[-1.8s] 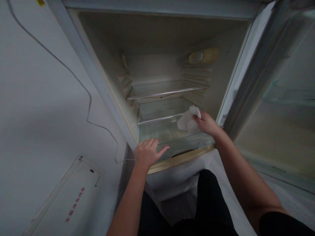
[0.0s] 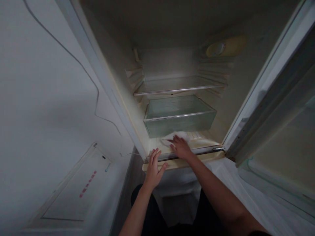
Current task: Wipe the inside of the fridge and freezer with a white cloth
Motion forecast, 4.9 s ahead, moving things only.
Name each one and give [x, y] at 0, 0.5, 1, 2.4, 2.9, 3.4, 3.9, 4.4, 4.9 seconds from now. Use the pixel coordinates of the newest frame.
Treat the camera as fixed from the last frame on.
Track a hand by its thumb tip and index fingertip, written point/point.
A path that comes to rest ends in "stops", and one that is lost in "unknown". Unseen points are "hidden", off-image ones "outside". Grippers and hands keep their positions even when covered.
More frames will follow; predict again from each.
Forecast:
white cloth: [175, 138] [186, 157] [178, 185] outside outside outside outside outside outside
fridge door with clear shelves: [284, 141] [284, 141] [284, 141] [284, 141] hidden outside outside outside outside
left hand: [164, 163]/[161, 152] [174, 169]/[170, 156] [173, 184]/[176, 178] outside [313, 209]/[300, 193] [293, 202]/[282, 190] [293, 202]/[283, 190] [291, 201]/[282, 189] [294, 200]/[285, 190]
right hand: [172, 145]/[169, 140] [190, 159]/[185, 158] [182, 186]/[177, 184] unknown

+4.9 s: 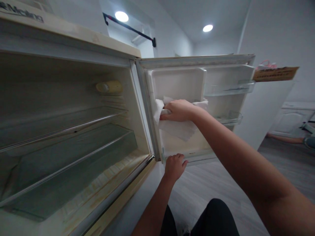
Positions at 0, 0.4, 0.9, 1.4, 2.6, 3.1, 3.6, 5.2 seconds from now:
white cloth: [177, 121] [177, 115] [180, 114] [183, 114] hidden [165, 131] [174, 73] [172, 104]
right hand: [158, 118]/[164, 114] [175, 118]/[184, 112] [156, 118]/[152, 108] [174, 118]/[173, 103] unknown

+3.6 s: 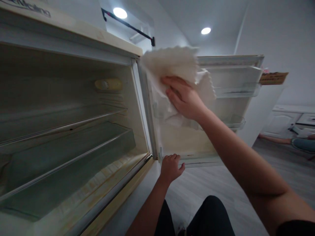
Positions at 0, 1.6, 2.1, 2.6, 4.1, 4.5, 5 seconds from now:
white cloth: [176, 73] [173, 103] [290, 58] [255, 81] [212, 104] [236, 98] [233, 98]
fridge door with clear shelves: [199, 110] [198, 109] [191, 111] [187, 111] [186, 111] [188, 109] [188, 108]
right hand: [166, 94]/[166, 96] [179, 106]/[180, 104] [200, 73]/[201, 82] [220, 74]/[211, 80] [202, 81]/[208, 93] [226, 91]/[234, 94] [229, 92]/[232, 90]

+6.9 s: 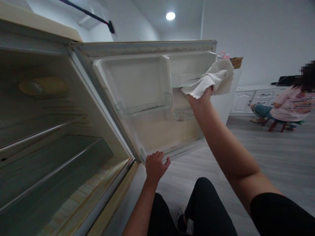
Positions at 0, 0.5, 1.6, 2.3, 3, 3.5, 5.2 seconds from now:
white cloth: hidden [210, 95] [183, 104] [187, 108] [190, 113] [179, 128] [188, 123]
left hand: [166, 157]/[163, 158] [165, 162]/[161, 163] [162, 166]/[158, 168] [162, 165]/[158, 167] [162, 166]/[158, 167] [162, 165]/[158, 167] [166, 159]/[162, 161]

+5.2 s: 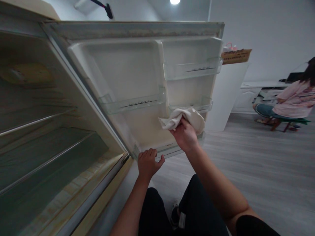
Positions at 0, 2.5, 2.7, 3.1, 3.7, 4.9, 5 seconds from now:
white cloth: [183, 119] [138, 128] [135, 131] [151, 134] [181, 124] [179, 127] [171, 132]
fridge door with clear shelves: [152, 90] [168, 89] [167, 88] [168, 88] [161, 90] stops
left hand: [160, 155]/[156, 157] [149, 163]/[142, 156] [149, 163]/[143, 157] [151, 161]/[144, 155] stops
right hand: [182, 115]/[176, 114] [123, 132]/[124, 117] [130, 131]/[126, 118] [155, 134]/[147, 130] [184, 123]/[182, 121] [183, 127]/[174, 129] [174, 134]/[166, 134]

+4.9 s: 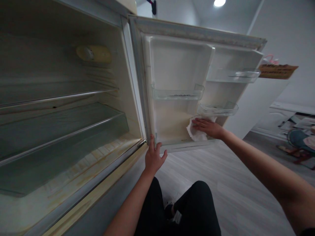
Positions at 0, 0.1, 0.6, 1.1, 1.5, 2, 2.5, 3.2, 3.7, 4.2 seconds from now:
white cloth: [198, 128] [190, 130] [160, 144] [207, 146] [162, 142] [154, 154] [182, 152] [216, 144] [168, 153] [220, 149]
fridge door with clear shelves: [196, 89] [196, 87] [204, 89] [204, 86] [204, 88] [200, 88] stops
left hand: [165, 150]/[162, 145] [165, 150]/[162, 145] [163, 152]/[160, 145] [161, 153]/[158, 147] [157, 153]/[149, 141] [153, 132]/[137, 122] [156, 125]/[147, 113] stops
right hand: [202, 129]/[193, 128] [192, 133]/[184, 131] [164, 147]/[162, 150] [209, 147]/[210, 152] [167, 148]/[163, 143] [150, 157]/[148, 148] [189, 148]/[184, 144] [210, 148]/[220, 139] [170, 155]/[171, 149] [224, 146]/[217, 145]

